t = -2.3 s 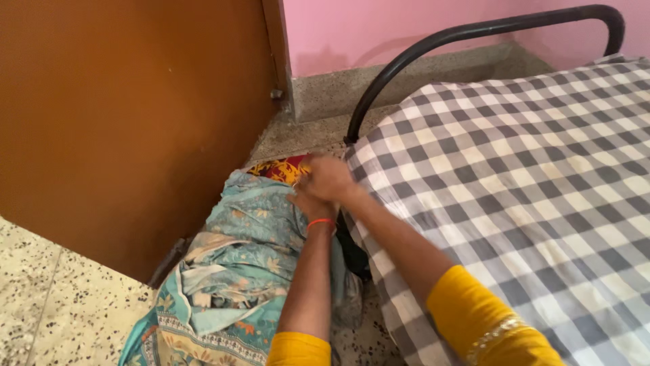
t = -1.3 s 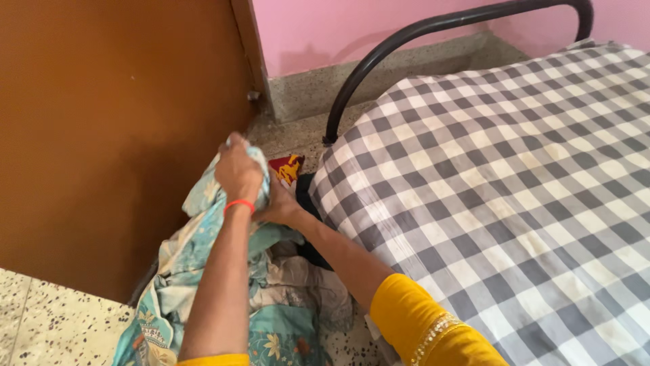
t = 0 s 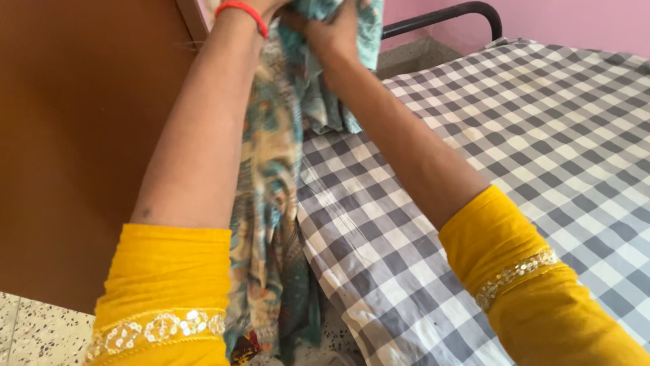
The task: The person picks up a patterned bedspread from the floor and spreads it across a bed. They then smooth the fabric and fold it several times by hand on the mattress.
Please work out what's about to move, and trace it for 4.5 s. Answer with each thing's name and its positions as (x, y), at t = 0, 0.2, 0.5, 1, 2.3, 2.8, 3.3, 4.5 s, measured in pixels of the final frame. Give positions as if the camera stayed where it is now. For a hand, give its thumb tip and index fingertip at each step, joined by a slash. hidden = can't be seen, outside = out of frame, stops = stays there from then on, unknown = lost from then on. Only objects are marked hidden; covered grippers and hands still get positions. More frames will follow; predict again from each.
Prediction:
teal and cream patterned bedspread: (279, 132) (309, 134) (295, 136) (275, 27) (499, 154) (502, 155) (489, 149) (485, 162)
right hand: (290, 22)/outside (348, 11)/(386, 13) (336, 19)/(377, 17) outside (566, 230)/(586, 213) (578, 234)/(587, 221) (579, 231)/(609, 211) (587, 217)/(586, 221)

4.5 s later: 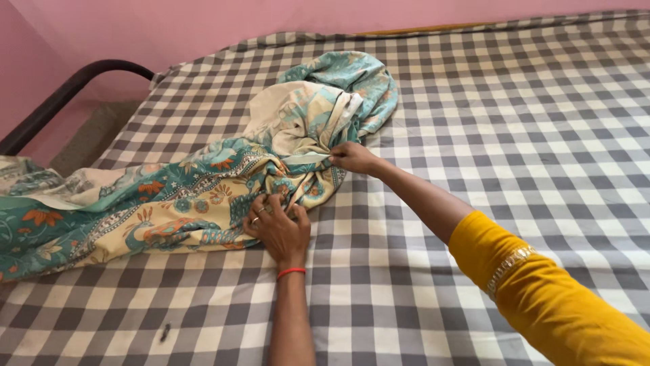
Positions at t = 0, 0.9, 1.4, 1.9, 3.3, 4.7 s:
teal and cream patterned bedspread: (239, 178) (264, 164) (294, 118) (337, 109) (323, 167) (331, 153)
left hand: (295, 204)/(279, 198) (208, 103)/(215, 102) (177, 36)/(161, 42) (310, 9)/outside (278, 200)/(271, 191) (306, 160)/(296, 154)
right hand: (329, 158)/(332, 160) (337, 147)/(326, 88) (454, 38)/(457, 12) outside (396, 175)/(398, 165) (404, 176)/(407, 168)

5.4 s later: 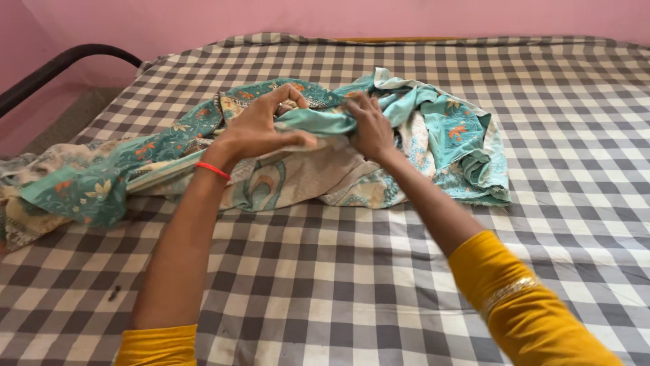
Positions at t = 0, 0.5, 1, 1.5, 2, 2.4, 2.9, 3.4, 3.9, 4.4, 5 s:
teal and cream patterned bedspread: (295, 158) (293, 104) (305, 162) (312, 175) (313, 183) (318, 186) (311, 182) (328, 188) (338, 187) (327, 191) (317, 191)
left hand: (307, 144)/(300, 113) (137, 52)/(134, 49) (132, 211)/(150, 182) (189, 228)/(192, 206) (230, 208)/(221, 156) (224, 208)/(229, 204) (169, 245)/(181, 226) (248, 204)/(244, 175) (239, 102)/(236, 101) (282, 152)/(278, 148) (198, 191)/(151, 176)
right hand: (349, 125)/(340, 103) (468, 54)/(474, 34) (501, 101)/(512, 81) (397, 190)/(398, 169) (422, 235)/(427, 232) (390, 184)/(389, 172) (501, 140)/(501, 139) (377, 165)/(372, 129) (414, 90)/(410, 89) (294, 159)/(291, 146) (314, 132)/(299, 124)

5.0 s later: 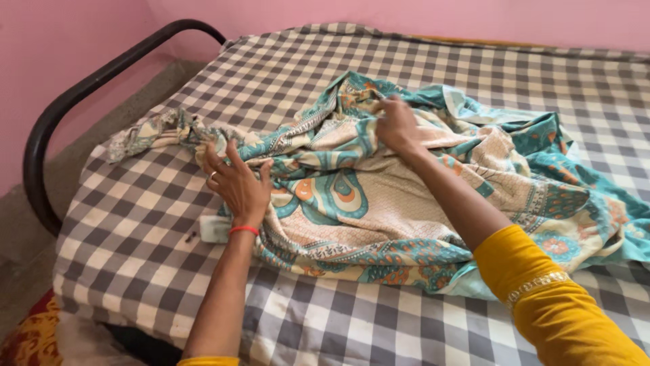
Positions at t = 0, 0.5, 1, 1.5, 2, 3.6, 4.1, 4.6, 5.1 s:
teal and cream patterned bedspread: (381, 183) (379, 182) (386, 179) (398, 179) (392, 173) (424, 147) (388, 194) (368, 210) (353, 203)
left hand: (269, 165)/(232, 143) (255, 182)/(236, 145) (240, 147)/(238, 142) (277, 94)/(265, 92) (281, 225)/(283, 207) (265, 127)/(262, 116) (95, 188)/(118, 168) (242, 192)/(227, 180) (181, 200)/(175, 198)
right hand: (386, 123)/(372, 113) (327, 88)/(322, 86) (330, 141)/(331, 142) (323, 203)/(335, 191) (403, 100)/(405, 98) unknown

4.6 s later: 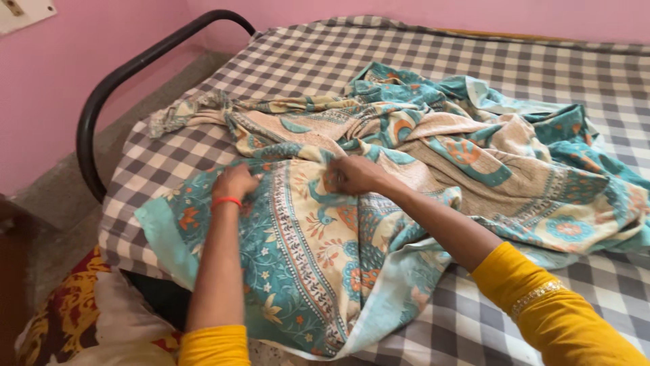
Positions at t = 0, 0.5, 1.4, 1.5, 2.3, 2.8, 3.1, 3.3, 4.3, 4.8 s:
teal and cream patterned bedspread: (386, 203) (372, 196) (358, 183) (355, 182) (341, 166) (329, 164) (311, 155) (301, 147) (314, 146) (315, 151)
left hand: (262, 181)/(248, 169) (205, 185)/(199, 184) (249, 162)/(213, 153) (245, 162)/(210, 152) (231, 157)/(208, 149) (194, 151)/(187, 153) (173, 133)/(167, 140) (167, 130)/(160, 136) (171, 130)/(165, 130) (182, 131)/(174, 129)
right hand: (336, 183)/(327, 177) (312, 143)/(312, 128) (305, 133)/(298, 118) (311, 135)/(303, 132) (286, 98)/(278, 76) (272, 89)/(275, 91) (247, 59)/(248, 59) (232, 55)/(238, 55) (204, 142)/(203, 116) (210, 137)/(207, 116)

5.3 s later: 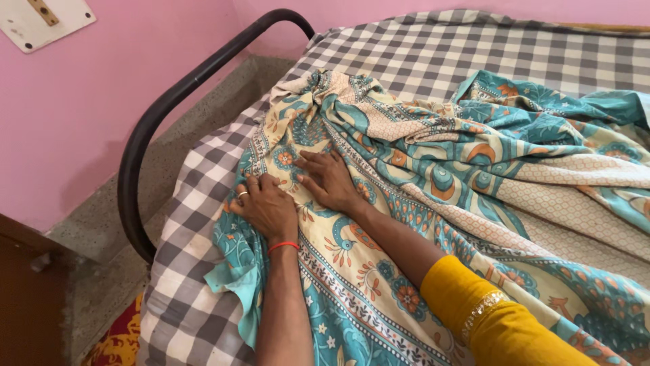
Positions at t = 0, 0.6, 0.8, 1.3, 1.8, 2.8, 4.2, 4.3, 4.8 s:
teal and cream patterned bedspread: (427, 198) (447, 200) (450, 200) (430, 201) (409, 204) (362, 228) (361, 206) (361, 205) (368, 210)
left hand: (279, 189)/(273, 182) (263, 189)/(264, 185) (262, 193)/(263, 188) (269, 189)/(267, 188) (269, 196)/(254, 187) (58, 319)/(31, 327) (211, 205)/(191, 201) (210, 206)/(191, 202) (209, 203)/(187, 191)
right hand: (301, 178)/(296, 159) (308, 183)/(303, 163) (308, 183)/(303, 164) (308, 183)/(303, 165) (306, 179)/(303, 165) (188, 121)/(182, 111) (279, 132)/(278, 128) (277, 124)/(275, 122) (311, 134)/(299, 128)

